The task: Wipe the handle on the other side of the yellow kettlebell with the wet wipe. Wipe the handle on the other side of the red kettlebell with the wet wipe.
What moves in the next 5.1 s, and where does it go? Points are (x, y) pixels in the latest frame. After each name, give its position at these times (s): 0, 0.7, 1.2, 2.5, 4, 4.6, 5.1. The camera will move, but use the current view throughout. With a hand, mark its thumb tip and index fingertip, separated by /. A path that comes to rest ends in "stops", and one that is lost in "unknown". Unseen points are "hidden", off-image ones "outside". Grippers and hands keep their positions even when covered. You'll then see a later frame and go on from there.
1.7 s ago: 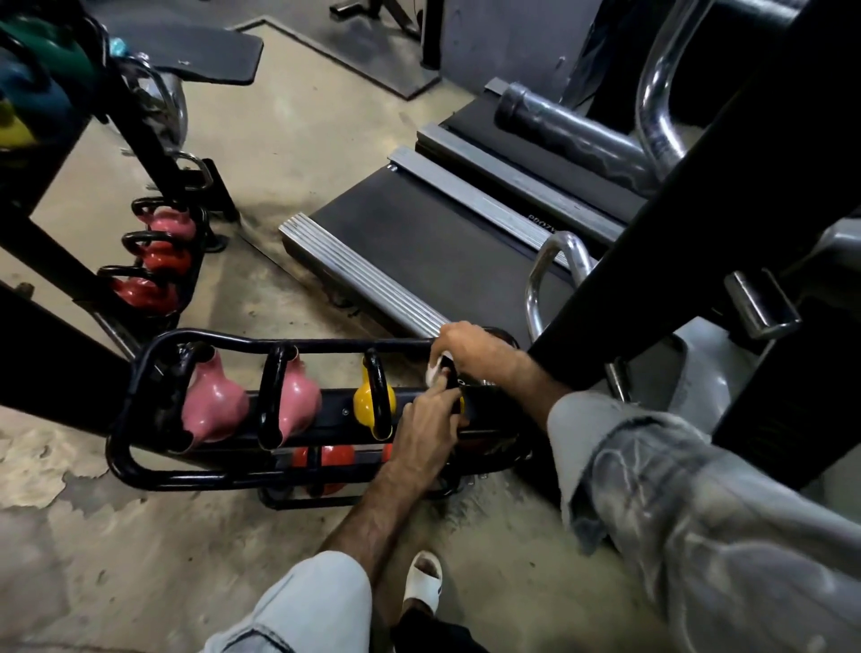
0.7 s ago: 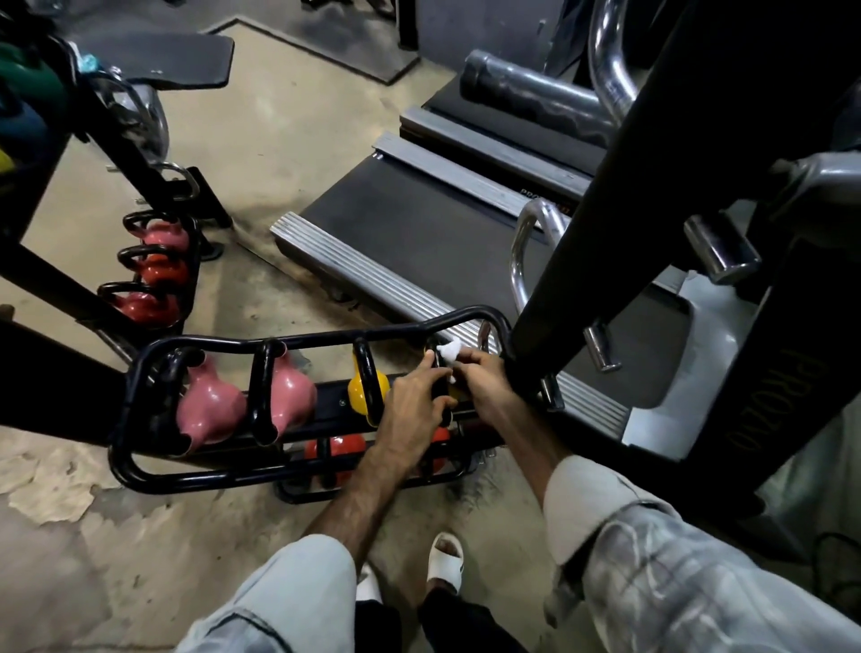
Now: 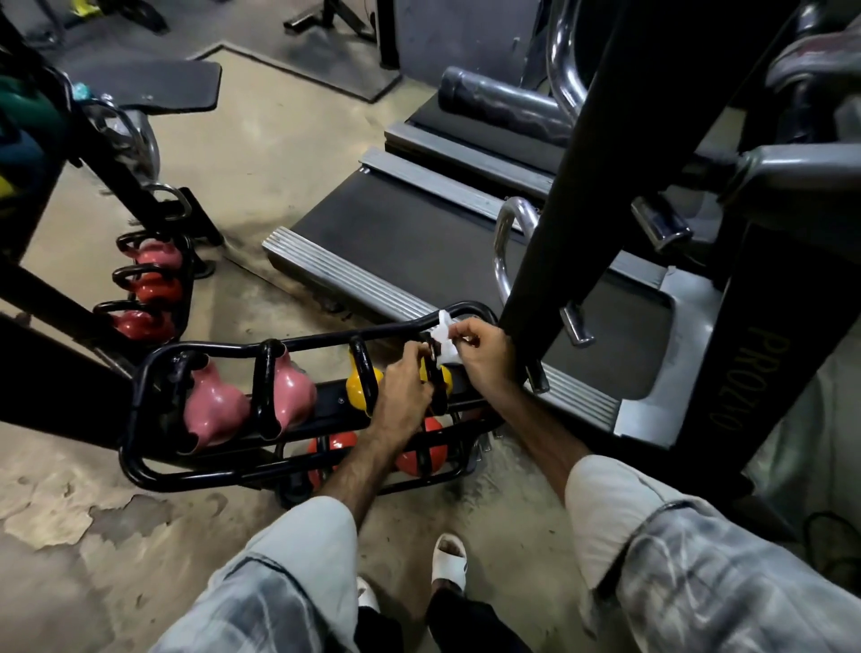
white wet wipe: (444, 335) (358, 518) (320, 509) (335, 470) (310, 481) (333, 465) (344, 459)
left hand: (434, 384)/(428, 353) (307, 527)/(313, 516) (277, 522)/(286, 516) (319, 472)/(320, 457) (305, 447)/(314, 437) (319, 462)/(320, 447) (319, 461)/(321, 446)
right hand: (456, 339)/(445, 335) (364, 543)/(358, 519) (327, 516)/(323, 502) (337, 472)/(336, 465) (312, 486)/(315, 476) (333, 467)/(331, 466) (346, 470)/(340, 459)

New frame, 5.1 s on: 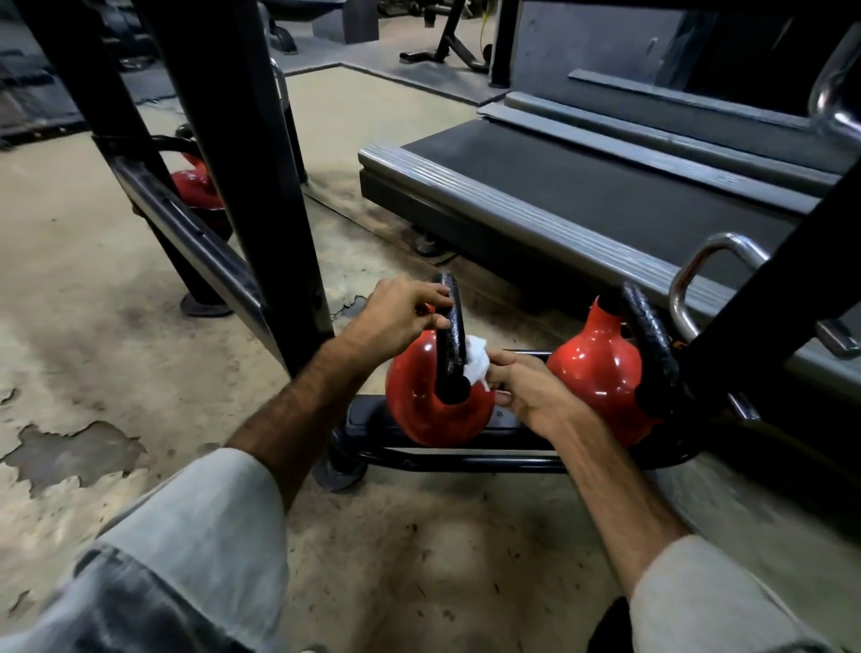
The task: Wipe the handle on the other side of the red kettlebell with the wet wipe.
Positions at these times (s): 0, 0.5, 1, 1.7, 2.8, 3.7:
white wet wipe: (476, 361) (470, 352) (448, 359) (439, 356) hidden (463, 309)
left hand: (445, 324)/(451, 297) (438, 324)/(441, 311) (434, 354)/(444, 347) (448, 342)/(440, 345) (471, 286)/(459, 284) (456, 330)/(450, 313)
right hand: (478, 382)/(465, 362) (459, 370)/(440, 361) (469, 371)/(464, 344) (452, 386)/(480, 364) (435, 369)/(455, 318) (460, 314)/(462, 302)

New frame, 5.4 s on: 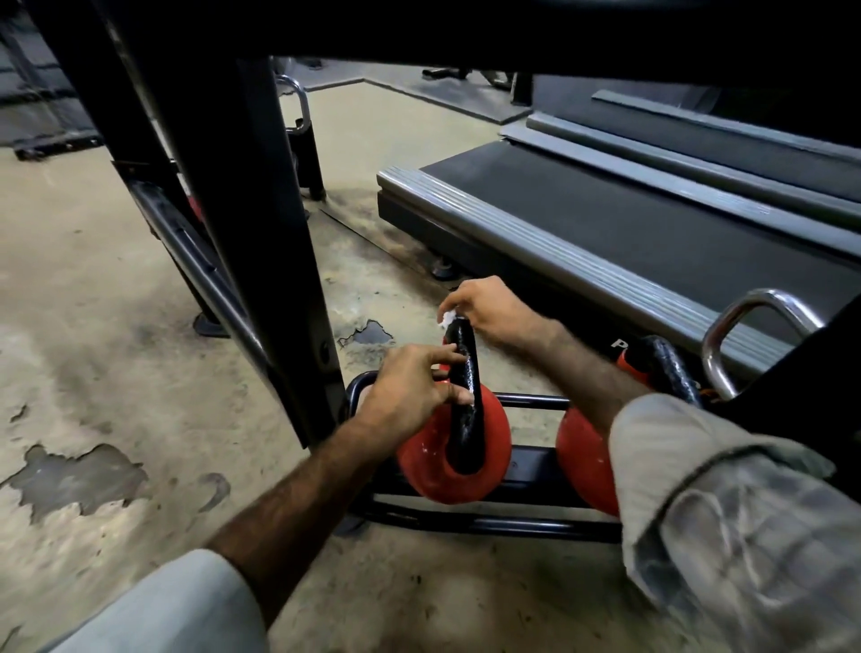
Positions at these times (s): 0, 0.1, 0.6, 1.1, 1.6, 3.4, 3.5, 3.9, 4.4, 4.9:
white wet wipe: (448, 319) (449, 324) (446, 324) (444, 325) (478, 328) hidden (442, 336) (447, 328) (487, 369) (802, 465)
left hand: (469, 404)/(465, 354) (470, 402)/(466, 354) (470, 400)/(462, 351) (474, 401)/(471, 354) (473, 405)/(473, 352) (492, 415)/(465, 371) (494, 413)/(466, 381) (490, 414)/(463, 367) (474, 404)/(467, 375) (680, 418)/(689, 403)

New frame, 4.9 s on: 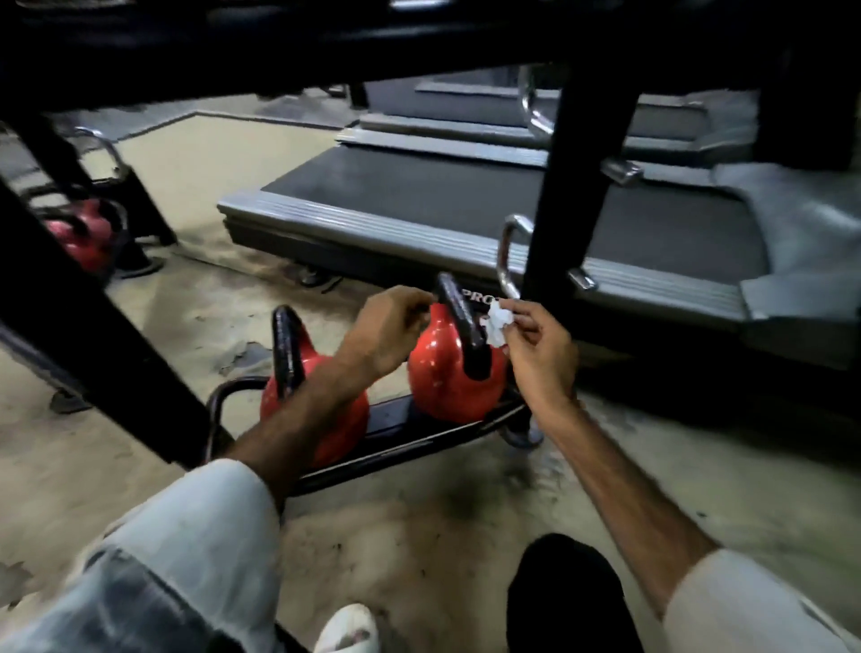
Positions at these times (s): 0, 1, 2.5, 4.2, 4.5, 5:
white wet wipe: (498, 323) (484, 329) (466, 347) (445, 328) (444, 329) (477, 312)
left hand: (424, 321)/(434, 309) (466, 335)/(468, 302) (445, 314)/(461, 300) (481, 357)/(458, 352) (480, 359)/(457, 351) (474, 343)/(453, 334)
right hand: (502, 318)/(498, 306) (490, 331)/(481, 320) (464, 351)/(461, 350) (441, 304)/(434, 304) (442, 313)/(442, 310) (478, 317)/(475, 312)

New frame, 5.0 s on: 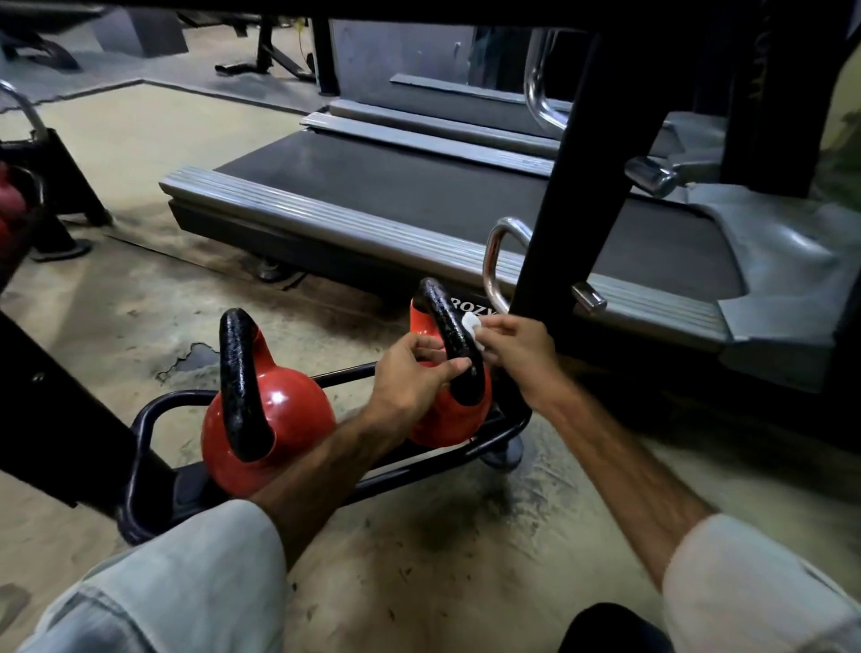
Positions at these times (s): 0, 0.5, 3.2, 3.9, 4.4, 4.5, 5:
white wet wipe: (472, 327) (442, 354) (424, 321) (453, 301) (451, 291) (437, 276) (428, 284)
left hand: (470, 365)/(444, 352) (468, 364)/(442, 367) (467, 341)/(447, 350) (454, 315)/(439, 290) (458, 313)/(437, 291) (458, 314)/(433, 290) (449, 316)/(419, 301)
right hand: (473, 333)/(470, 327) (456, 368)/(440, 364) (410, 296)/(412, 302) (437, 312)/(431, 311) (444, 302)/(441, 296) (437, 274)/(435, 274) (432, 276)/(419, 278)

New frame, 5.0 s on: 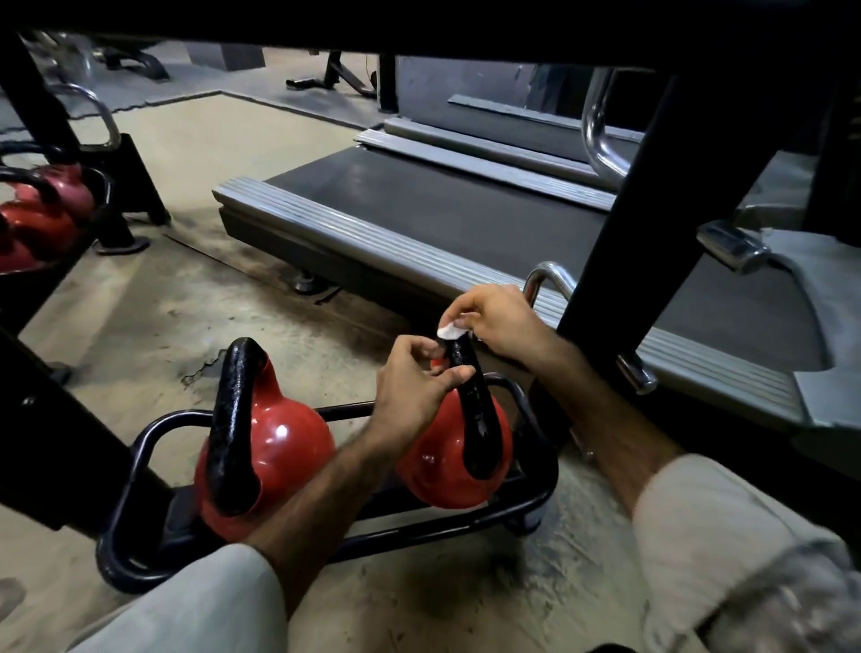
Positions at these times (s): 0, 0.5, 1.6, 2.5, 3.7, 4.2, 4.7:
white wet wipe: (451, 331) (440, 345) (435, 346) (436, 336) (434, 344) (422, 316) (466, 275)
left hand: (470, 372)/(438, 350) (451, 321)/(449, 316) (432, 352)/(434, 331) (437, 333)/(440, 327) (447, 350)/(450, 343) (416, 339)/(428, 324) (410, 304)/(432, 295)
right hand: (457, 323)/(442, 324) (446, 335)/(442, 312) (447, 352)/(459, 323) (448, 352)/(460, 327) (459, 345)/(459, 324) (451, 342)/(429, 299) (489, 281)/(458, 266)

